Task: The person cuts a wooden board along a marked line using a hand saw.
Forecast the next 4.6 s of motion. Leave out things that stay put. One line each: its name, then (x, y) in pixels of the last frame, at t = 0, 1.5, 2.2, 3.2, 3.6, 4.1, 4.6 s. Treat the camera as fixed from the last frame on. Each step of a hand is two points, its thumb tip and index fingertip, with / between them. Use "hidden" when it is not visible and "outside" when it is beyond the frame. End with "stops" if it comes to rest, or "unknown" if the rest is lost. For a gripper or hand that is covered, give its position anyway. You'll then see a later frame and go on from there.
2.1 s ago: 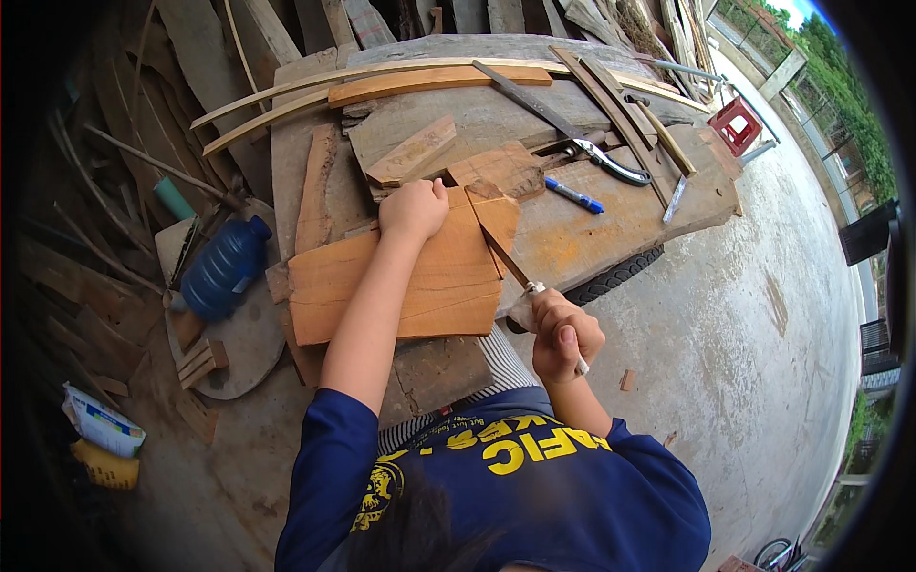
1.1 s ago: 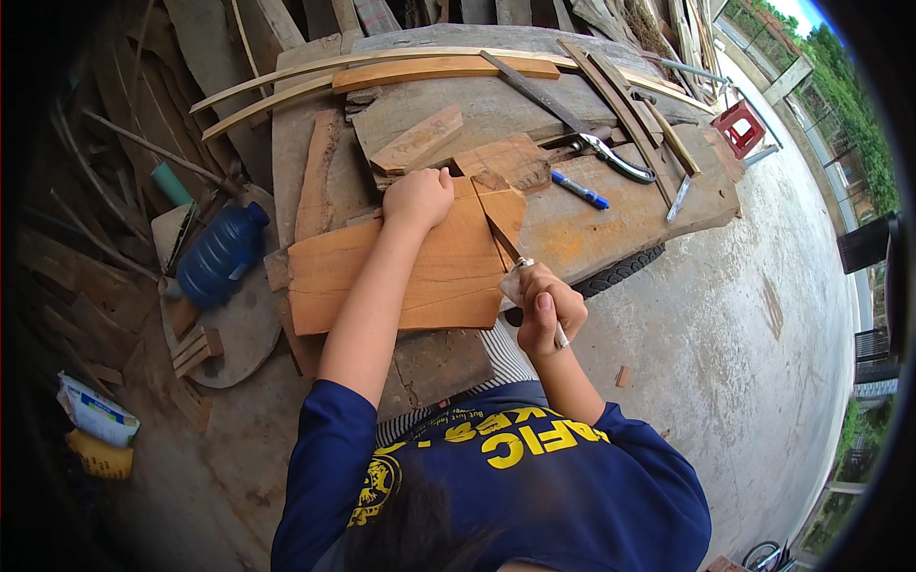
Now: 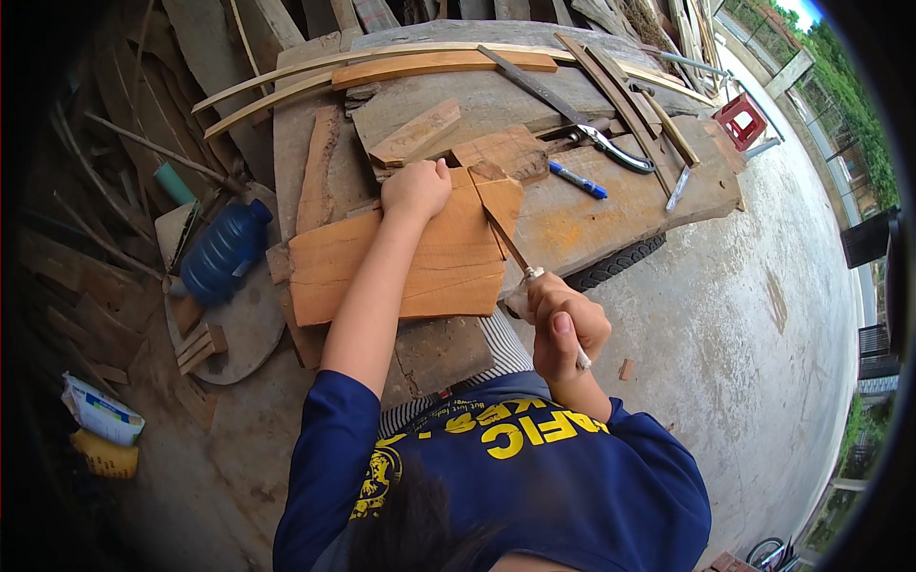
thin hand saw blade with cloth-wrapped handle: (518, 257) (520, 257) (508, 239) (522, 257) (532, 265) (523, 268) (530, 298)
right hand: (549, 302)/(545, 321) (563, 318)/(559, 336) (546, 288)/(541, 307) (574, 306)/(561, 326) (580, 347)/(576, 341) (566, 349)/(567, 311) (556, 362)/(561, 357)

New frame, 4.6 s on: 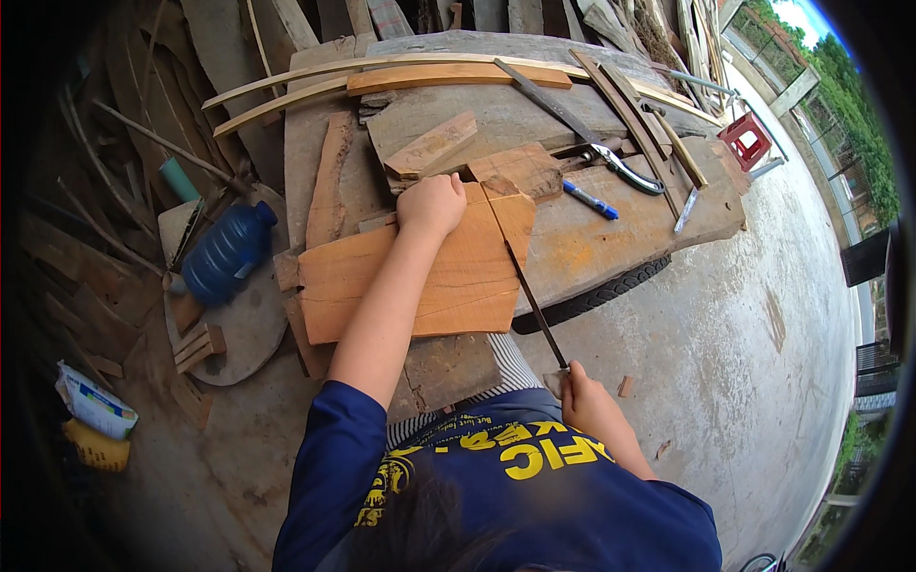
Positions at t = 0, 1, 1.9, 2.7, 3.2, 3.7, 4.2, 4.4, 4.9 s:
orange-brown wooden board: (426, 267) (424, 260) (414, 260) (419, 258) (316, 226) (337, 211) (344, 222) (346, 227) (337, 226)
thin hand saw blade with cloth-wrapped handle: (540, 315) (509, 251) (500, 282) (512, 319) (570, 306) (520, 305) (496, 298) (470, 309) (400, 192)
left hand: (455, 177)/(443, 202) (452, 172)/(440, 194) (437, 172)/(422, 189) (434, 162)/(417, 184) (234, 150)/(240, 162) (313, 144)/(301, 147) (312, 178)/(301, 171) (316, 188)/(306, 179) (317, 174)/(307, 168)
right hand: (562, 378)/(567, 374) (526, 317)/(532, 314) (517, 341)/(523, 338) (536, 379)/(541, 371) (554, 360)/(558, 353) (532, 363)/(535, 358) (524, 357)/(526, 350) (507, 357)/(512, 348) (455, 280)/(466, 281)

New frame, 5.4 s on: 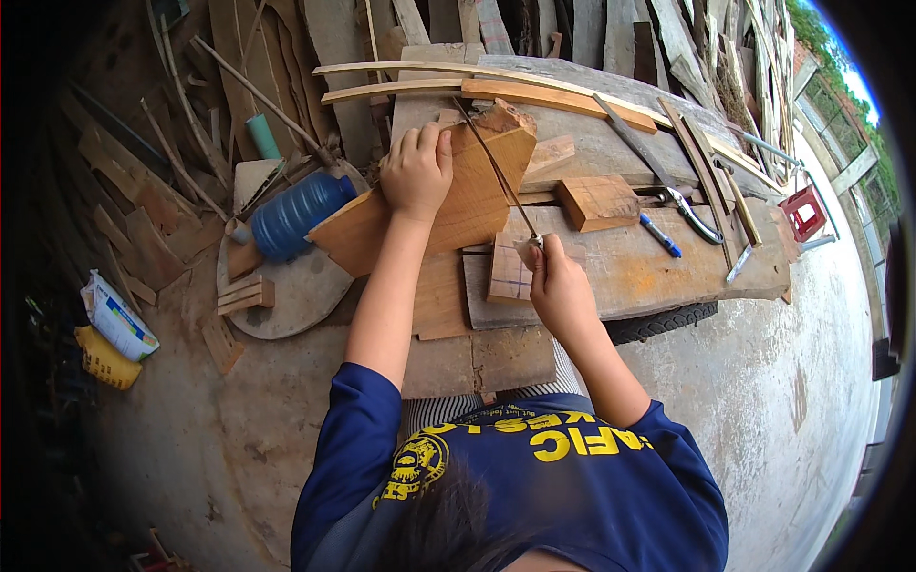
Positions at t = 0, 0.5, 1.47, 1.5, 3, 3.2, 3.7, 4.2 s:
orange-brown wooden board: (437, 193) (441, 196) (457, 264) (459, 263) (447, 262) (447, 262) (437, 243) (431, 210)
thin hand saw blade with cloth-wrapped handle: (499, 172) (502, 169) (538, 285) (556, 291) (614, 274) (608, 272) (607, 264) (617, 264)
left hand: (447, 132)/(435, 136) (446, 135)/(437, 136) (503, 267)/(477, 249) (504, 267)/(479, 250) (510, 261)/(490, 247) (509, 261)/(488, 247) (503, 227)/(475, 216) (468, 149)/(418, 147)
right hand: (535, 252)/(543, 254) (534, 248)/(543, 248) (536, 369)/(538, 361) (543, 376)/(545, 366) (565, 340)/(566, 323) (561, 340)/(564, 322) (566, 334)/(564, 321) (576, 329)/(574, 322)

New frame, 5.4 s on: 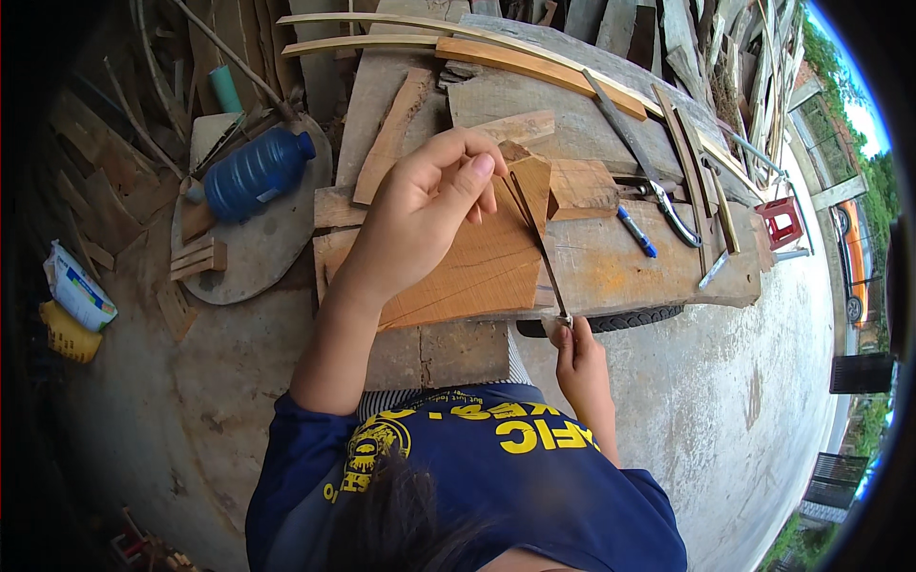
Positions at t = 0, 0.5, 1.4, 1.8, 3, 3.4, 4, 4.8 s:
orange-brown wooden board: (458, 257) (458, 257) (458, 257) (458, 257) (435, 261) stops
thin hand saw blade with cloth-wrapped handle: (541, 246) (539, 245) (539, 248) (538, 247) (531, 272) (535, 290) (534, 291) (527, 257)
left hand: (476, 165)/(490, 173) outside outside outside (486, 185)/(458, 182) (484, 182)/(464, 184) (483, 177)/(463, 181) (479, 173)/(463, 186)
right hand: (563, 328)/(564, 329) (559, 326)/(562, 328) (545, 330)/(551, 330) (545, 328)/(547, 329) (544, 346)/(551, 346) (548, 369)/(552, 364) (537, 369)/(543, 367) (537, 361)/(549, 309)

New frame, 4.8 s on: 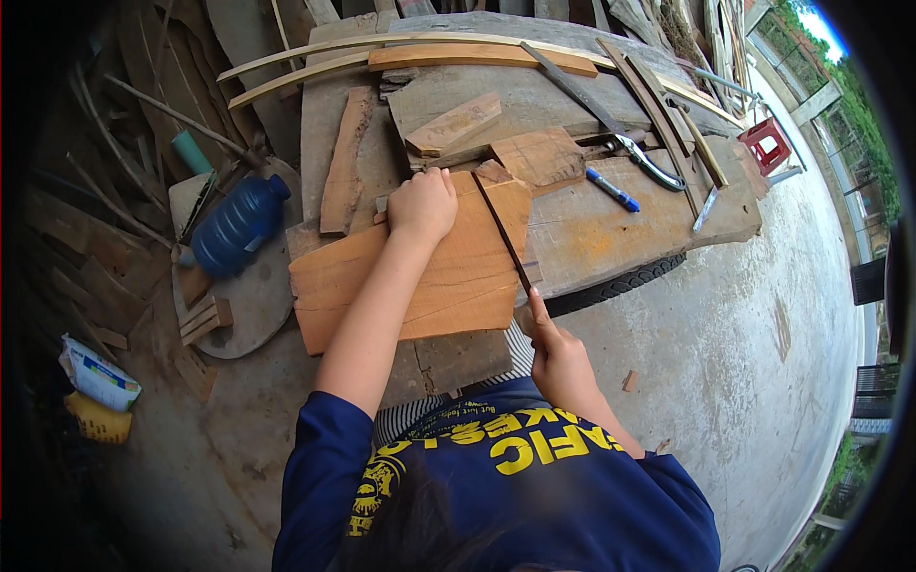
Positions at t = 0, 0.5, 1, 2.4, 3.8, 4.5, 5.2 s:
orange-brown wooden board: (419, 265) (420, 266) (425, 266) (468, 243) (461, 246) (459, 223) (416, 175)
thin hand saw blade with cloth-wrapped handle: (508, 243) (515, 262) (530, 297) (548, 204) (551, 227) (566, 227) (526, 185)
left hand: (444, 172)/(433, 188) (446, 171)/(438, 187) (448, 167)/(439, 185) (502, 155)/(487, 179) (492, 155)/(478, 173) (483, 151)/(469, 164) (481, 148)/(441, 132)
right hand: (541, 346)/(540, 291) (544, 369)/(545, 311) (559, 395)/(558, 347) (572, 310)/(571, 253) (551, 333)/(564, 291) (583, 335)/(592, 287) (559, 296)/(557, 230)

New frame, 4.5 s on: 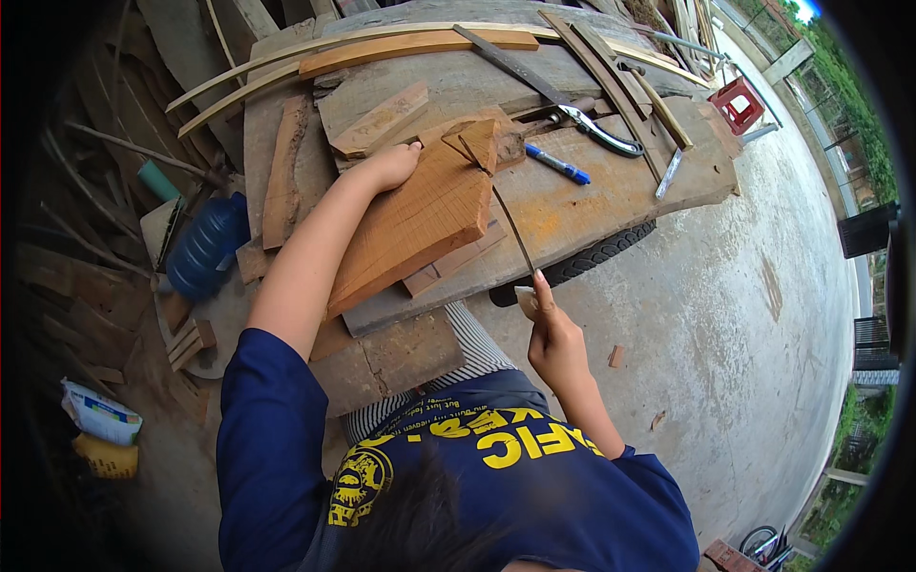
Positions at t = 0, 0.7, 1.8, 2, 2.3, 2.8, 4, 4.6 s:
orange-brown wooden board: (408, 217) (341, 181) (325, 149) (327, 150) (321, 148) (327, 152) (322, 155) (331, 153)
thin hand saw blade with cloth-wrapped handle: (507, 210) (447, 173) (410, 133) (367, 76) (401, 127) (389, 103) (411, 124) (397, 91)
left hand: (420, 142)/(410, 157) (396, 143)/(356, 132) (354, 102)/(323, 80) (356, 98)/(324, 77) (351, 99)/(318, 82) (353, 94)/(320, 84) (353, 101)/(318, 83) (360, 98)/(326, 83)
right hand: (540, 322)/(539, 272) (500, 285)/(484, 216) (466, 223)/(441, 158) (437, 166)/(409, 105) (461, 207)/(433, 149) (458, 198)/(427, 139) (468, 208)/(470, 164) (452, 173)/(463, 170)

